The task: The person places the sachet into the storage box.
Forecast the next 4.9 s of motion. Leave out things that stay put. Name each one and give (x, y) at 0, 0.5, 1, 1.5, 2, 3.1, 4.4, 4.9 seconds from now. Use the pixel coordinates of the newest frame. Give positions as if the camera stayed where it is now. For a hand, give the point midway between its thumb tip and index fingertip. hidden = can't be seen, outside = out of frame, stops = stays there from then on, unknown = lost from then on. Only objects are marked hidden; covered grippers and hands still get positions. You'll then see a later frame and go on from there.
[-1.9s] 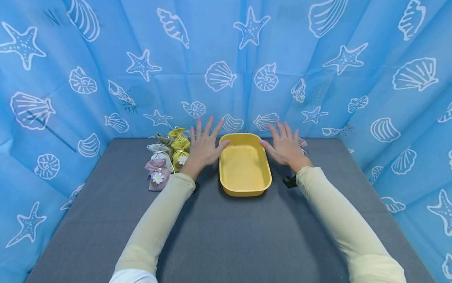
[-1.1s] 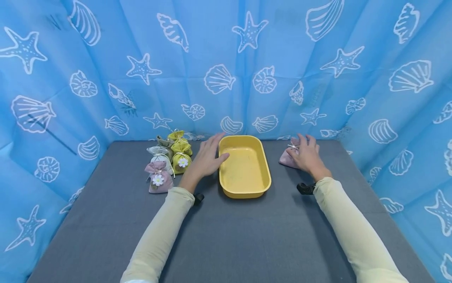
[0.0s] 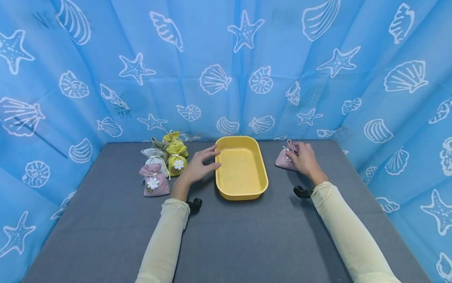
pink sachet with white flower: (287, 159) (287, 158) (279, 151) (272, 138) (257, 134) (243, 149) stops
right hand: (293, 149) (296, 147) (292, 139) (285, 125) (266, 120) (248, 136) (264, 155) (263, 168)

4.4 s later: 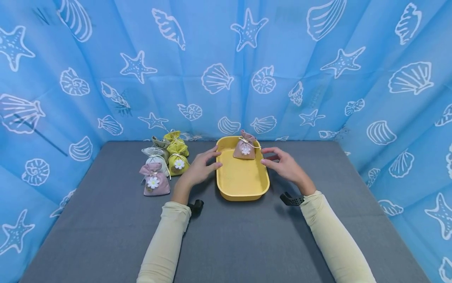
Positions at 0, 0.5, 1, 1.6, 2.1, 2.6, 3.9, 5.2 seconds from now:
yellow sachet with white flower: (179, 160) (179, 160) (179, 160) (179, 160) (183, 163) (184, 162) (221, 142) (249, 160)
left hand: (225, 158) (225, 157) (207, 142) (186, 145) (186, 150) (188, 151) (226, 128) (256, 149)
right hand: (266, 156) (265, 169) stops

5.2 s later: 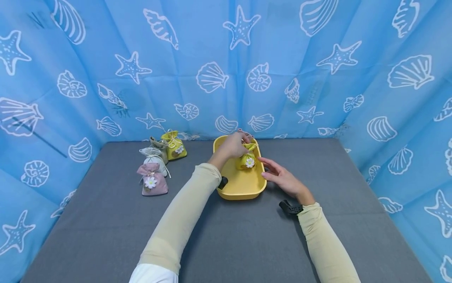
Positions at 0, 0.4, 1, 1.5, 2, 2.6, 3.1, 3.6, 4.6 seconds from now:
pink sachet with white flower: (153, 181) (153, 181) (153, 181) (153, 181) (153, 181) (153, 181) (151, 179) (156, 180) (180, 152)
left hand: (253, 148) (250, 145) (223, 136) (191, 147) (162, 153) (156, 166) (157, 173) (160, 174) (180, 142)

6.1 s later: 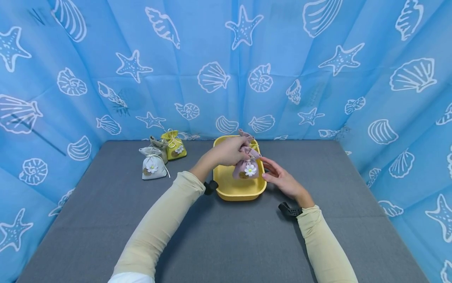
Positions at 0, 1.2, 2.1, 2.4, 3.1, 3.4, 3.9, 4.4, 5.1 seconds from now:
pale gray-white sachet: (153, 165) (153, 165) (153, 165) (153, 165) (153, 165) (152, 166) (152, 167) (156, 158) (170, 139)
left hand: (253, 154) (250, 155) (179, 137) (163, 135) (151, 148) (154, 156) (155, 158) (156, 148) (169, 127)

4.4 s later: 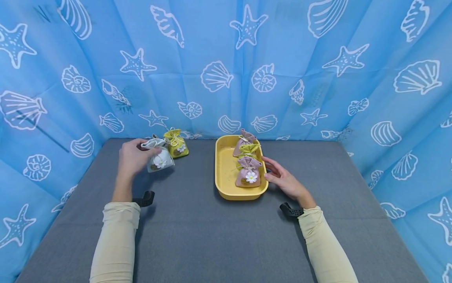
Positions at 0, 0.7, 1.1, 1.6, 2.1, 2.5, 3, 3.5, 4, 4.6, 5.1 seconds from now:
pale gray-white sachet: (160, 156) (176, 137) (201, 128) (222, 128) (229, 135) (232, 136) (232, 142) stops
left hand: (159, 146) (172, 126) (201, 116) (224, 118) (234, 127) (238, 129) (234, 137) (233, 138) (226, 127) (192, 129) (168, 135)

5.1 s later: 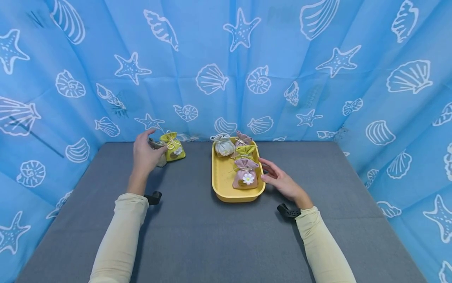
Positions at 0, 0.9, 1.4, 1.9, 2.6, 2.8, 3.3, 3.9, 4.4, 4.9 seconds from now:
olive-gray sachet: (160, 155) (158, 156) (159, 157) (163, 145) (192, 138) (203, 140) (220, 144) (227, 156) (228, 161) (226, 161)
left hand: (164, 138) (162, 150) (160, 151) (163, 139) (195, 129) (207, 130) (225, 132) (234, 149) (235, 151) (222, 137)

